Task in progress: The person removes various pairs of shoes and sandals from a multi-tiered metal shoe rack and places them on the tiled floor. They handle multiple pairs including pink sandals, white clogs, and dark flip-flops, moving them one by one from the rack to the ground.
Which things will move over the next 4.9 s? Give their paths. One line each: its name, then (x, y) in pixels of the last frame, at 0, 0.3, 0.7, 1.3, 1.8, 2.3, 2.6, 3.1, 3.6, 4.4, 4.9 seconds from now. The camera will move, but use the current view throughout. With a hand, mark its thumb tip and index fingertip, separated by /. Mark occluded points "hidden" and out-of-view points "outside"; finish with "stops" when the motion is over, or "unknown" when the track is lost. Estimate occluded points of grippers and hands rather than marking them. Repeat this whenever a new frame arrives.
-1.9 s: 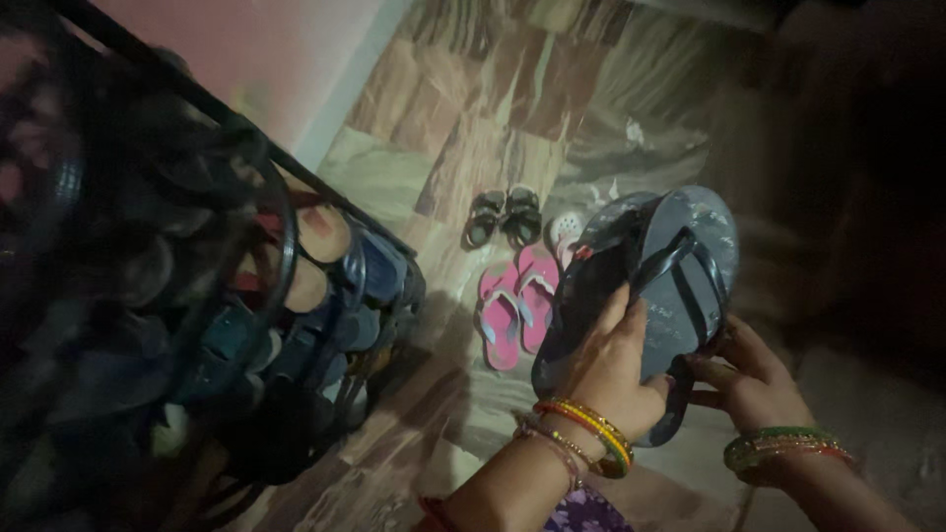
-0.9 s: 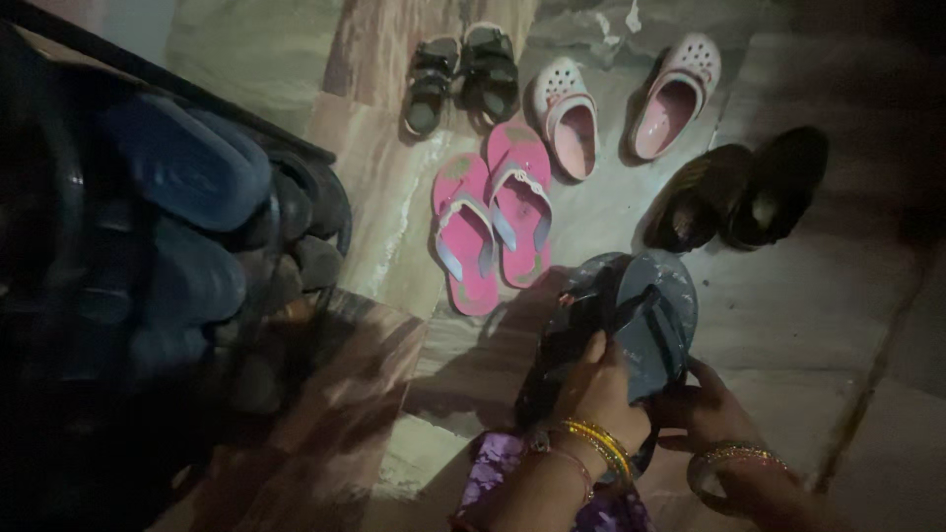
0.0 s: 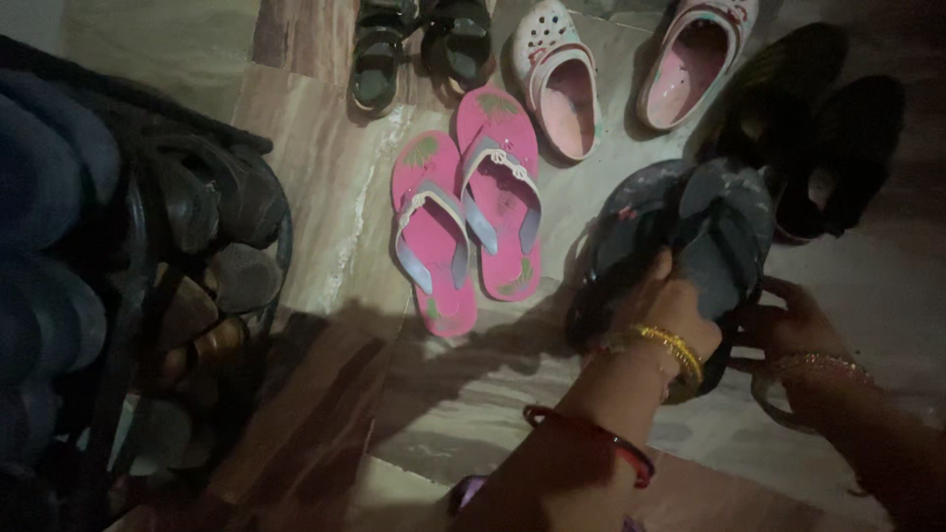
pair of dark blue flip-flops: (673, 266) (660, 242) (639, 258) stops
left hand: (705, 326)/(672, 265) (704, 321)/(687, 255) (742, 310)/(693, 216) outside unknown
right hand: (738, 309)/(758, 288) (727, 308)/(757, 273) (726, 275)/(721, 245) (859, 260)/(841, 57) (547, 167)/(497, 33) unknown

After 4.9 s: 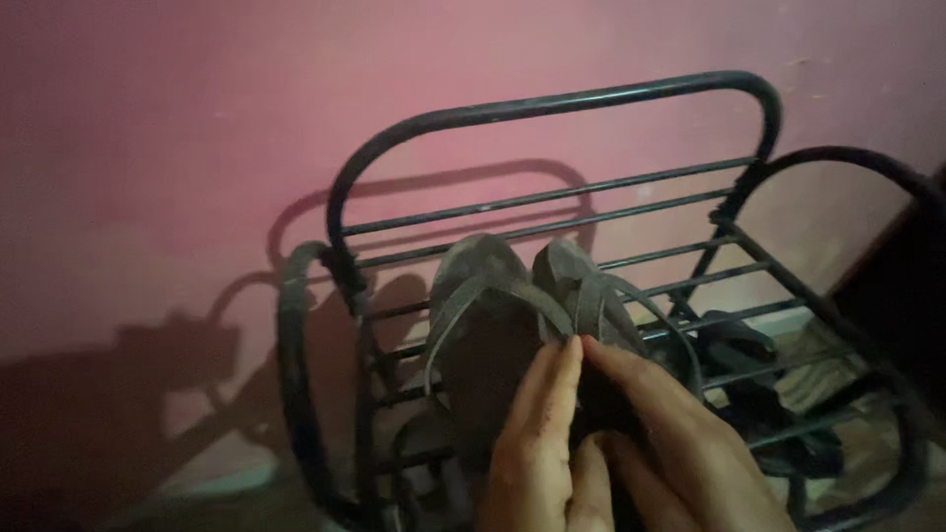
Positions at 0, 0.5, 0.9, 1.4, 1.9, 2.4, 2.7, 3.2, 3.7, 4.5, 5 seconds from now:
pair of grey-brown flip-flops: (554, 377) (720, 407) (830, 456) outside outside outside outside outside outside outside outside
left hand: (576, 442)/(566, 343) (787, 492)/(743, 373) outside/(872, 427) outside outside outside outside outside outside outside outside
right hand: (613, 439)/(592, 346) (788, 491)/(790, 381) outside/(905, 435) outside outside outside outside outside outside outside outside

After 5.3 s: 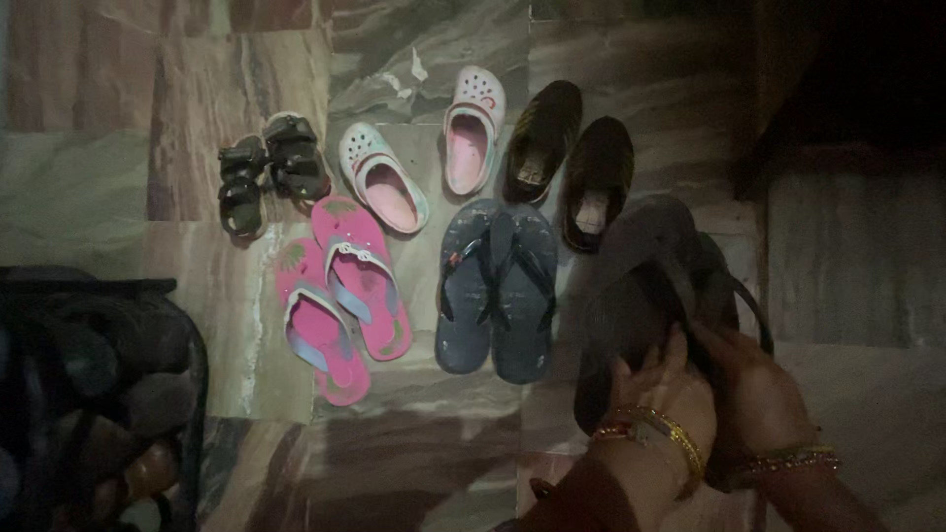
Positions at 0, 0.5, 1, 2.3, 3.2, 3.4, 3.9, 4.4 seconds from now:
pair of grey-brown flip-flops: (665, 313) (685, 322) (642, 327) stops
left hand: (701, 389)/(676, 334) (690, 441)/(686, 405) (668, 93)/(694, 55) unknown
right hand: (691, 382)/(697, 318) (683, 417)/(691, 358) (669, 391)/(669, 304) (568, 376)/(573, 290) unknown

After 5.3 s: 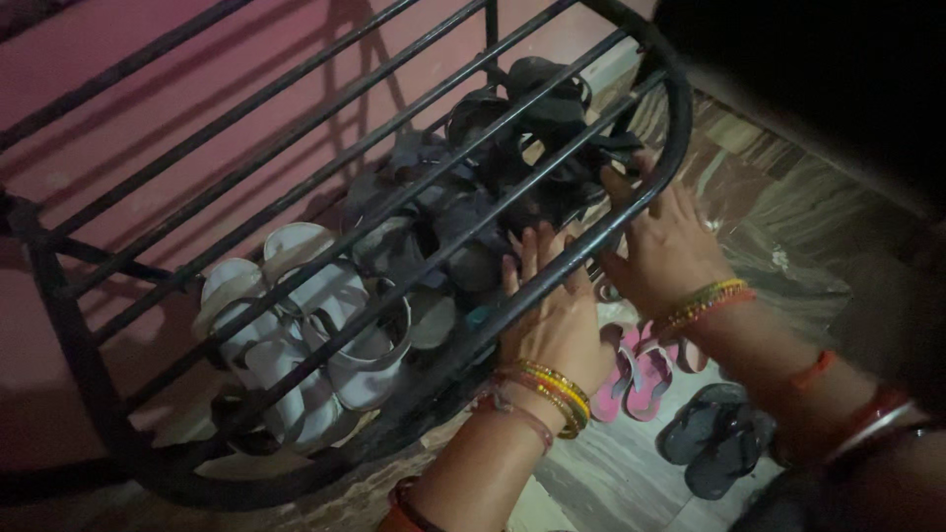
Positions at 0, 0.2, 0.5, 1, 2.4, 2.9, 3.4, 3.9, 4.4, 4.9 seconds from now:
black strappy sandal: (573, 126) (573, 126) (572, 124) (578, 132) (676, 289) (837, 396) (823, 501) (783, 524) (760, 467) (771, 436)
left hand: (618, 332)/(562, 228) (609, 330)/(558, 238) (601, 329)/(551, 242) (600, 346)/(553, 254) (615, 348)/(578, 245) (807, 453)/(787, 329) outside/(851, 461) outside/(818, 507) outside/(817, 505) outside/(815, 499)
right hand: (594, 251)/(611, 171) (597, 232)/(601, 146) (590, 235)/(590, 148) (614, 241)/(613, 207) (765, 316)/(774, 295) (938, 388)/outside (908, 500)/(905, 491) outside/(848, 525) (828, 503)/(820, 485) (837, 468)/(840, 443)

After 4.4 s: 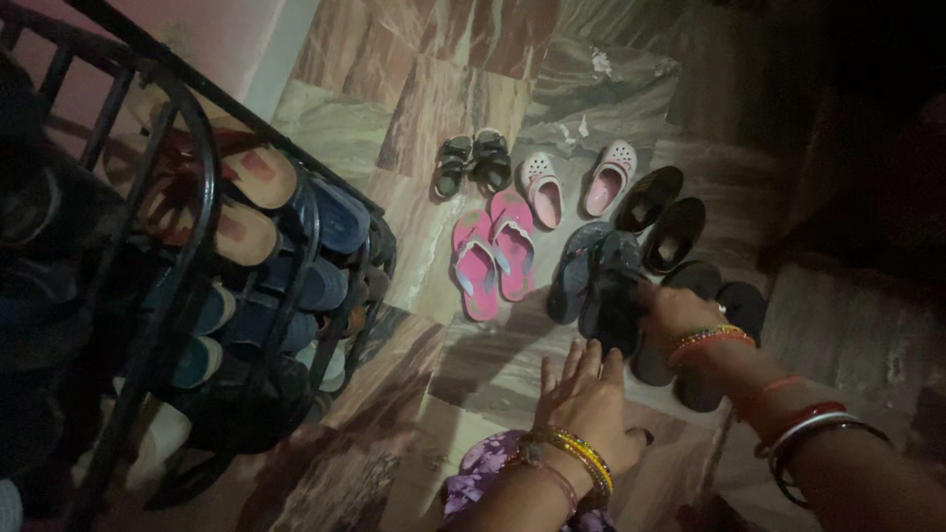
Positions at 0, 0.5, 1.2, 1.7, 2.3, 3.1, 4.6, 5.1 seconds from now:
black strappy sandal: (616, 293) (614, 262) (545, 270) stops
black strappy sandal: (32, 150) (32, 150) (32, 150) (32, 150) (32, 150) (139, 176) (577, 246) (599, 220)
left hand: (641, 438)/(606, 346) (635, 436)/(599, 344) (553, 379)/(493, 287) (312, 356)/(172, 266) (222, 360)/(43, 275) (241, 343)/(65, 268) (596, 401)/(561, 305) (622, 379)/(588, 284)
right hand: (643, 320)/(638, 302) (632, 290)/(633, 261) (545, 275)/(533, 247) (257, 286)/(204, 231) (122, 250)/(14, 180) (209, 283)/(147, 217) (591, 299)/(587, 235) (614, 226)/(629, 166)

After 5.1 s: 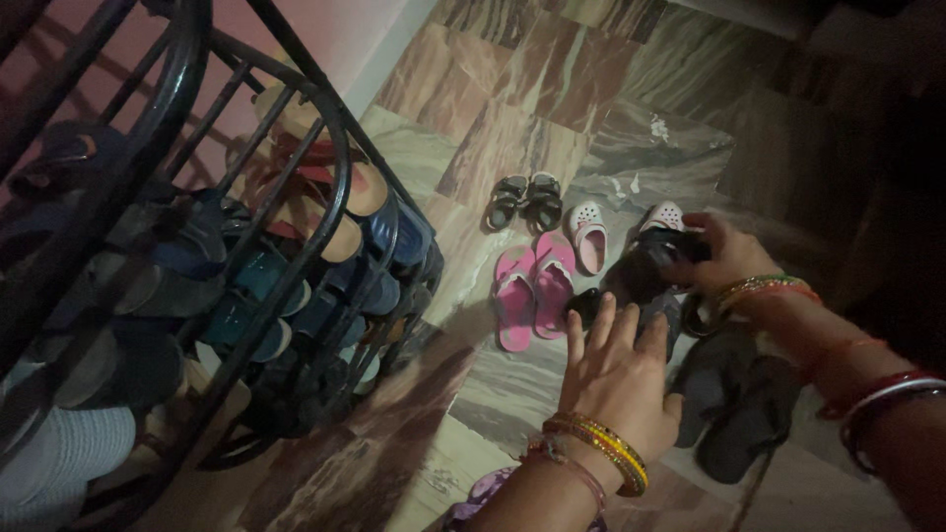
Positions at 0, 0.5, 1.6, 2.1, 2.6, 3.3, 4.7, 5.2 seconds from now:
black strappy sandal: (650, 269) (640, 253) (609, 267) (609, 267) (609, 267) (609, 267) (609, 267) hidden
navy blue buckle sandal: (133, 199) (133, 199) (133, 199) (133, 199) (137, 225) (218, 274) (459, 264) (679, 314)
left hand: (673, 402)/(652, 313) (662, 378)/(640, 291) (340, 360)/(257, 287) (253, 362)/(140, 297) (248, 360)/(148, 294) (331, 362)/(215, 291) (525, 383)/(449, 314) (700, 403)/(643, 324)
right hand: (668, 274)/(688, 223) (662, 228)/(670, 196) (322, 325)/(285, 271) (220, 341)/(174, 269) (207, 295)/(208, 250) (322, 333)/(295, 273) (567, 369)/(573, 305) (712, 385)/(720, 374)

